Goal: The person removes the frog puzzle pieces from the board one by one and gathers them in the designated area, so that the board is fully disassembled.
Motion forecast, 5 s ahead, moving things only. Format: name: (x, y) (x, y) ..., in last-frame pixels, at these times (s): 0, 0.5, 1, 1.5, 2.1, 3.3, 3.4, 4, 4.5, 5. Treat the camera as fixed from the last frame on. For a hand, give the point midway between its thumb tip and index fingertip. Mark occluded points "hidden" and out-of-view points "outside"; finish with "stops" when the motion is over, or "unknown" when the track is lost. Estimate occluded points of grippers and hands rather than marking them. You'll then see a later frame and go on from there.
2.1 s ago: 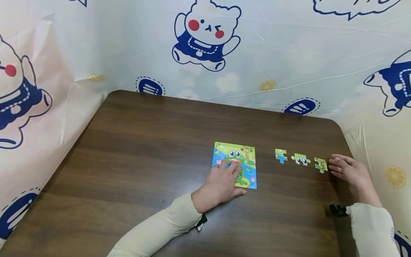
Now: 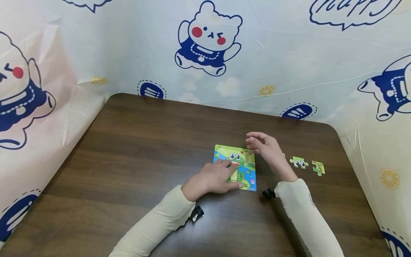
blue puzzle piece with pink lotus: (221, 164) (221, 164) (221, 164) (221, 164) (221, 164) (221, 164) (221, 164) (222, 164) (225, 161) (233, 155)
left hand: (235, 175) (234, 176) (232, 175) (220, 162) unknown
right hand: (243, 136) (234, 136) (229, 145) (227, 150) (223, 157) (222, 160) (222, 160) (221, 160) (222, 157) (230, 147)

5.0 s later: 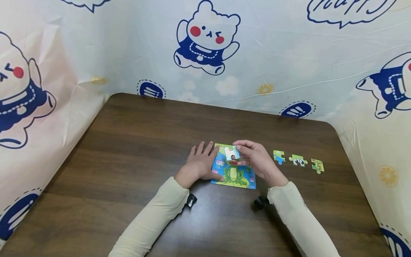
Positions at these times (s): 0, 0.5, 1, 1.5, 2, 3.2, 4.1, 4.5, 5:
blue puzzle piece with pink lotus: (232, 153) (245, 153) (286, 150) (297, 151) (294, 153) (286, 172) (286, 177) stops
right hand: (229, 146) (242, 145) (285, 145) (296, 146) (293, 148) (285, 165) (298, 163) (306, 153) (295, 140)

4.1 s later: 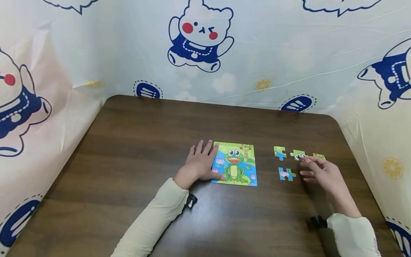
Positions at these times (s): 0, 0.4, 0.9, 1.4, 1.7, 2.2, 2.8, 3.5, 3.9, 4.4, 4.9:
right hand: (298, 159) (307, 149) (294, 136) (271, 127) (259, 125) (251, 126) (244, 133) (233, 149) (231, 152) stops

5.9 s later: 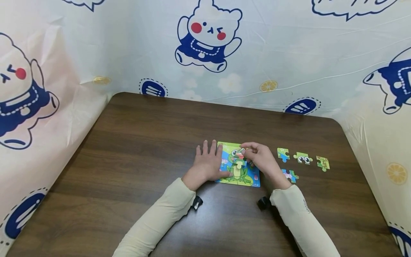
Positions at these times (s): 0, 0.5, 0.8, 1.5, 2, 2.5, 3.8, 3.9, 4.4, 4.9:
puzzle piece with red frog mouth: (240, 158) (245, 152) (250, 150) (270, 149) (290, 150) (307, 159) (320, 170) (318, 171) (312, 177) (309, 176)
right hand: (235, 149) (239, 142) (244, 140) (264, 139) (286, 141) (304, 150) (319, 161) (316, 163) (309, 167) (306, 167)

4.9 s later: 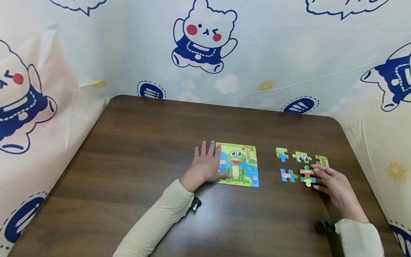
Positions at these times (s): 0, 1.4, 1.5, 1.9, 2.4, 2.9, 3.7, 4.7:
right hand: (305, 167) (310, 161) (310, 160) (292, 152) (253, 147) (245, 148) (244, 154) (244, 154)

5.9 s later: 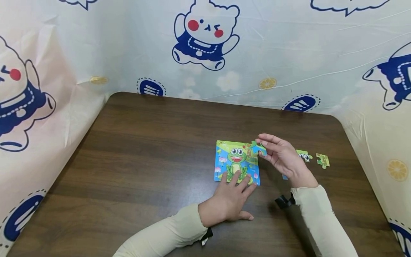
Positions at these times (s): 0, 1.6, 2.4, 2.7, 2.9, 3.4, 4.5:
blue and green pond puzzle piece: (258, 148) (325, 156) (337, 163) (336, 164) (333, 168) (324, 175) (323, 180)
right hand: (254, 139) (326, 147) (339, 154) (338, 155) (334, 159) (323, 166) (327, 170)

